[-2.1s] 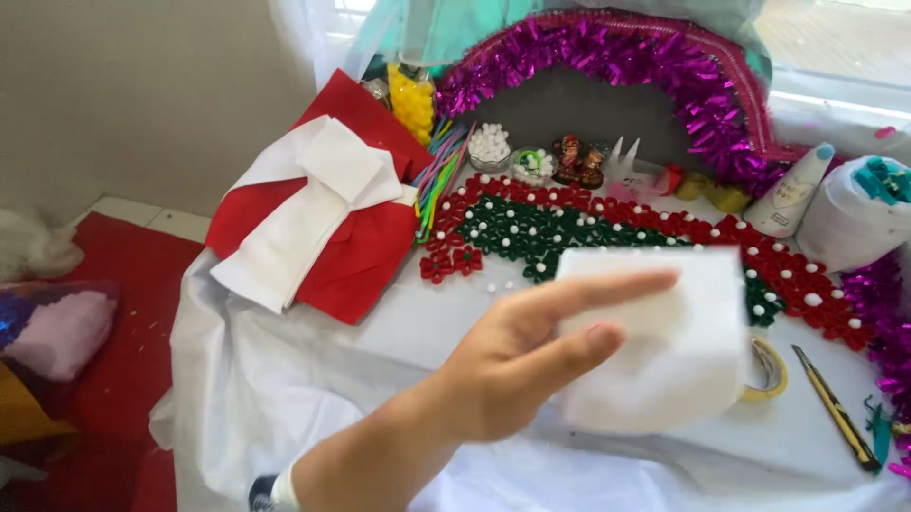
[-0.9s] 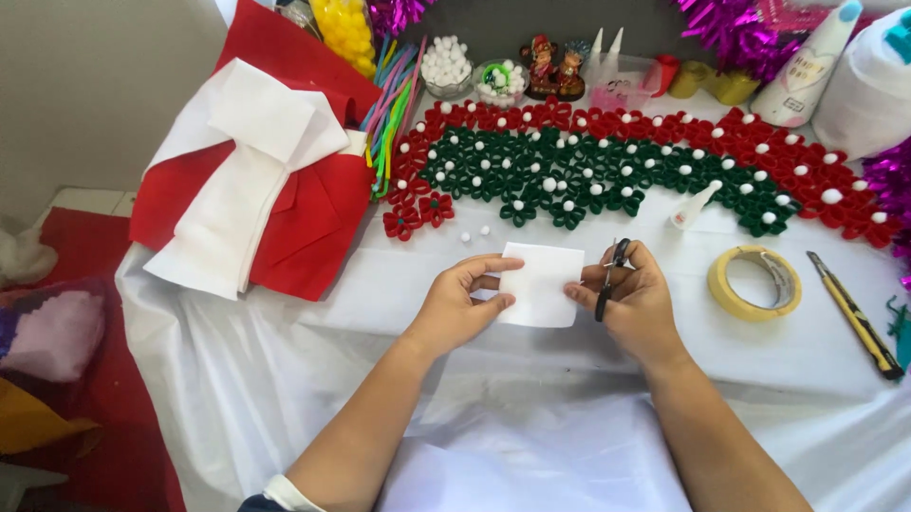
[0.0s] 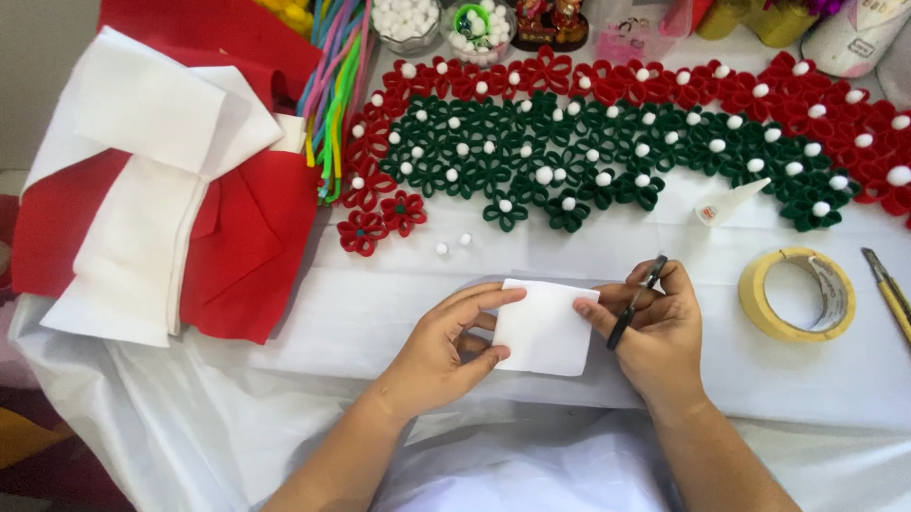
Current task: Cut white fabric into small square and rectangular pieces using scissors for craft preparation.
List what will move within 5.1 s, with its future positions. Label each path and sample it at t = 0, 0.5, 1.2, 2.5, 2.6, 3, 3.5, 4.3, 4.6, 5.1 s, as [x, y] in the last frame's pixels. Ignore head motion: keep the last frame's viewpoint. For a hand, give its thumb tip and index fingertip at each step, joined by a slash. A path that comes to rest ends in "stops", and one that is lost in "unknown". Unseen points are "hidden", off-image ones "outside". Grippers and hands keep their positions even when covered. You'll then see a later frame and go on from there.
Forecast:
black-handled scissors: [639, 296] [641, 302] [594, 307] [605, 348] [604, 348] [606, 350] [597, 386] [625, 403] [694, 380] [766, 377]
folded white fabric piece: [545, 327] [546, 329] [538, 334] [537, 338] [537, 338] [538, 340] [530, 329] [543, 391] [549, 384] [580, 376]
left hand: [502, 350]/[517, 290] [509, 351]/[518, 295] [505, 338]/[520, 292] [506, 379]/[517, 304] [516, 370]/[526, 318] [505, 382]/[519, 313] [521, 383]/[495, 312] [509, 398]/[503, 383] [526, 381]/[512, 306] [562, 422]/[513, 354]
right hand: [590, 306]/[641, 281] [588, 308]/[642, 289] [576, 317]/[614, 300] [579, 398]/[587, 316] [577, 398]/[594, 322] [579, 399]/[594, 320] [559, 435]/[573, 364] [567, 411]/[611, 368] [605, 371]/[682, 346] [644, 362]/[734, 339]

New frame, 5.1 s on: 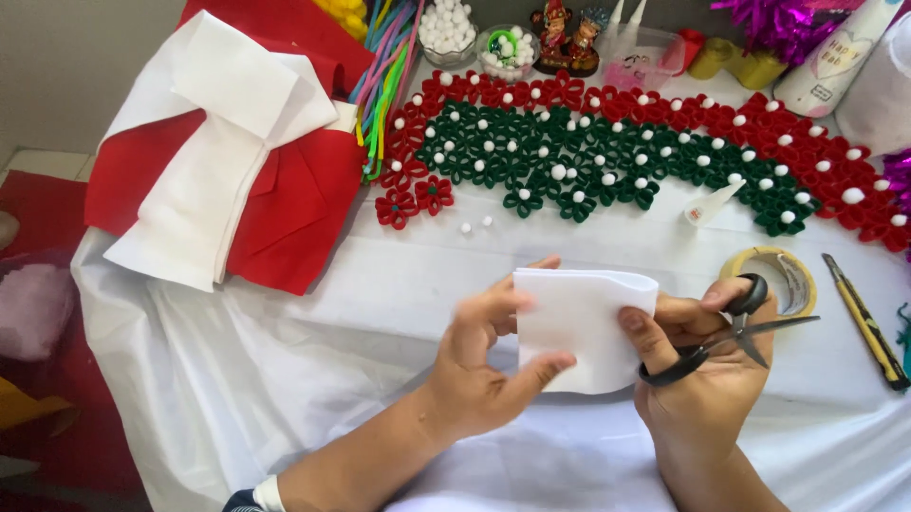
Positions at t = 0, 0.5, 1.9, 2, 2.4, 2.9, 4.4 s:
black-handled scissors: [733, 334] [724, 332] [723, 316] [713, 312] [681, 311] [688, 322] [614, 423]
folded white fabric piece: [584, 330] [572, 349] [582, 336] [574, 334] [559, 316] [558, 320] [510, 299]
left hand: [568, 363]/[533, 299] [554, 355]/[569, 319] [553, 375]/[574, 329] [545, 358]/[568, 313] [531, 349]/[547, 285] [536, 343]/[553, 302] [488, 333]/[479, 275]
right hand: [635, 325]/[708, 307] [636, 322]/[703, 309] [638, 313]/[701, 287] [633, 316]/[694, 285] [608, 347]/[661, 289] [605, 353]/[672, 297] [662, 473]/[608, 489]

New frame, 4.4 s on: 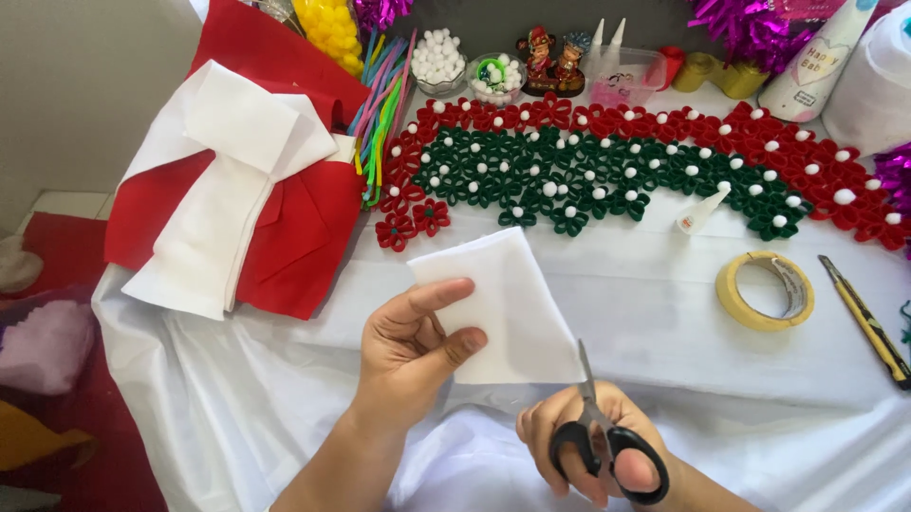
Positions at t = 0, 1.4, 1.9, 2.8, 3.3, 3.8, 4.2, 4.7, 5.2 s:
black-handled scissors: [598, 424] [601, 446] [611, 452] [591, 504] [714, 408] [701, 445] [703, 453] [716, 451] [704, 457]
folded white fabric piece: [498, 310] [527, 359] [537, 377] [478, 368] [523, 448] [549, 465] [559, 472] [567, 478] [568, 475]
left hand: [479, 344]/[468, 289] [497, 385]/[496, 342] [504, 403]/[510, 362] [449, 389]/[465, 330] [475, 453]/[521, 407] [498, 464]/[548, 425] [510, 468]/[559, 430] [512, 473]/[563, 437] [517, 469]/[566, 432]
right hand: [637, 466]/[598, 489] [642, 469]/[560, 466] [656, 494]/[562, 484] outside/[591, 482] [749, 462]/[728, 371] [758, 510]/[708, 413] outside/[712, 420] [760, 493]/[750, 418] [746, 479]/[738, 423]

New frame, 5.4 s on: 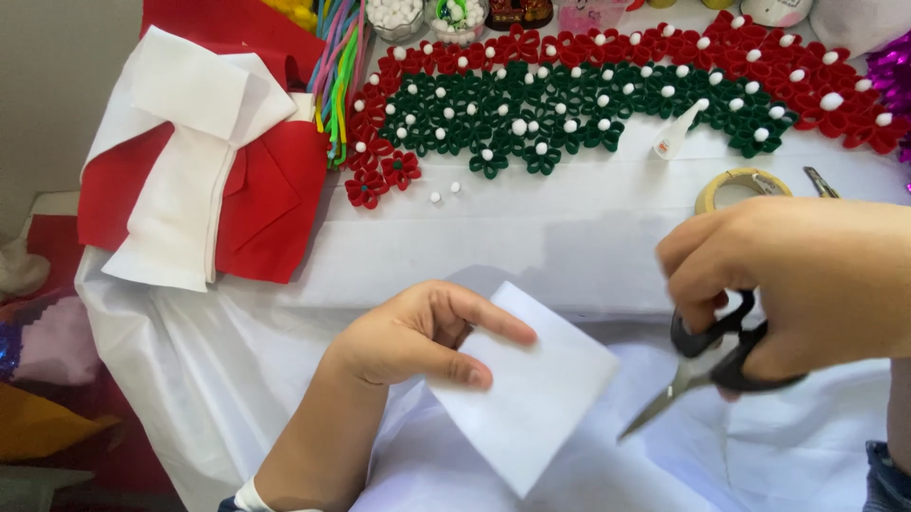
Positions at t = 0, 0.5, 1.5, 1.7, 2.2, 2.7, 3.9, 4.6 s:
black-handled scissors: [697, 370] [628, 261] [602, 251] stops
folded white fabric piece: [522, 387] [470, 260] [528, 267] [526, 260] [517, 300] [517, 317] [518, 284] [516, 293]
left hand: [480, 382]/[519, 339] [461, 292]/[451, 221] [357, 251]/[316, 213] [475, 279]/[451, 226] [507, 287]/[516, 278] [503, 284]/[508, 305] [518, 312]/[497, 268] [442, 262]/[484, 240]
right hand: [736, 376]/[727, 342] [649, 285]/[659, 247] [547, 270]/[543, 251] [551, 286]/[548, 262] [524, 299]/[539, 289] [526, 299]/[538, 299] [534, 314]/[546, 280] [555, 306]/[536, 293]

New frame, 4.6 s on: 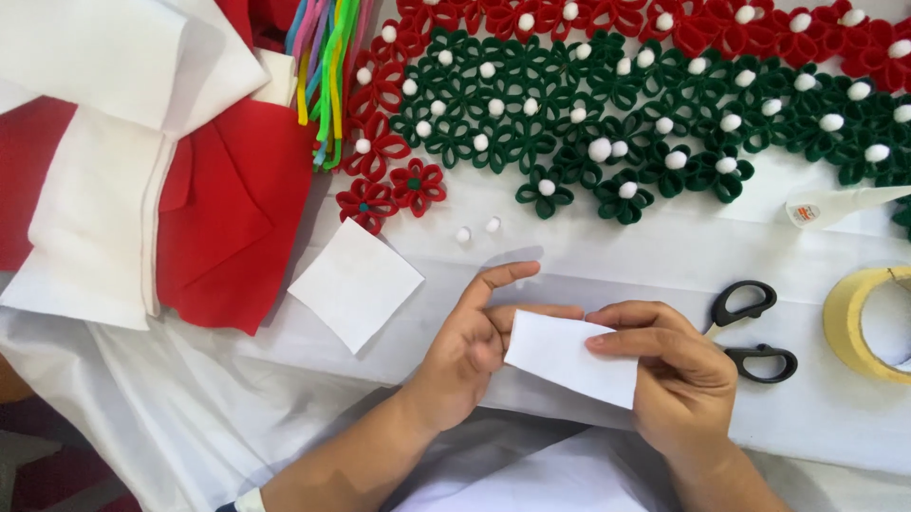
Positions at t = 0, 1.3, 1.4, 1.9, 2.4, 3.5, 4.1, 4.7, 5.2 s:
folded white fabric piece: [572, 358] [570, 423] [573, 436] [570, 434] [564, 390] [565, 382] [568, 388] [594, 363] [605, 356]
left hand: [480, 345]/[532, 264] [558, 434]/[549, 407] [559, 444]/[550, 419] [566, 450]/[560, 408] [567, 422]/[547, 394] [556, 365]/[564, 344] [555, 363]/[564, 340] [561, 370]/[555, 349] [569, 375]/[560, 334]
right hand: [615, 362]/[596, 348] [587, 413]/[586, 405] [580, 421]/[580, 410] [571, 428]/[590, 403] [581, 408]/[576, 386] [581, 368]/[588, 350] [594, 363]/[598, 347] [612, 344]/[663, 329] [624, 332]/[667, 325]

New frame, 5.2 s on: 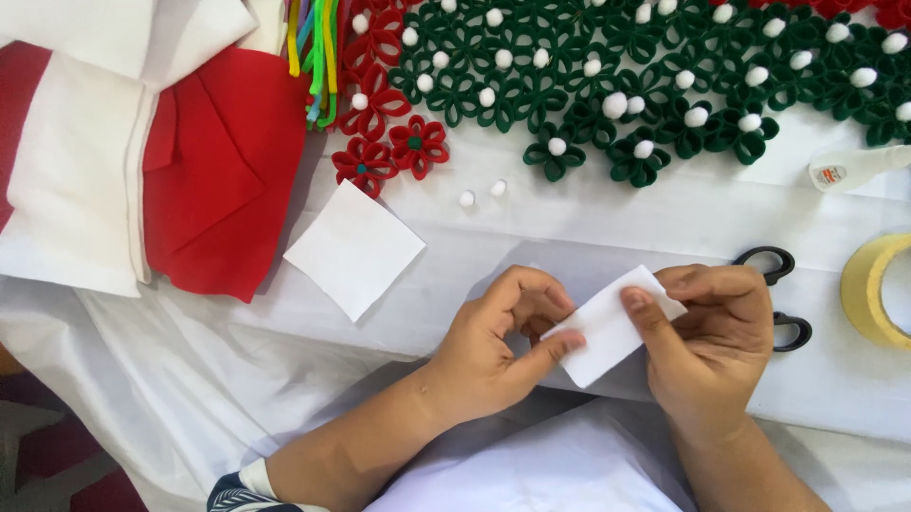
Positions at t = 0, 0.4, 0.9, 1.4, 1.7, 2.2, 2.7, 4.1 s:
black-handled scissors: [769, 302] [769, 302] [769, 302] [769, 302] [769, 302] [769, 302] [769, 302] [733, 254]
folded white fabric piece: [612, 326] [607, 318] [589, 324] [576, 378] [610, 354] [640, 439] [673, 460] [573, 408]
left hand: [575, 346]/[566, 304] [570, 342]/[584, 330] [557, 349]/[579, 333] [554, 369]/[577, 340] [584, 382]/[579, 309] [592, 452]/[565, 325] outside [546, 458]/[558, 307]
right hand: [632, 302]/[678, 293] [630, 300]/[633, 311] [632, 302]/[621, 281] [615, 338]/[608, 308] [663, 350]/[709, 274] [674, 409]/[654, 379] [712, 443]/[757, 402] [763, 299]/[761, 229]

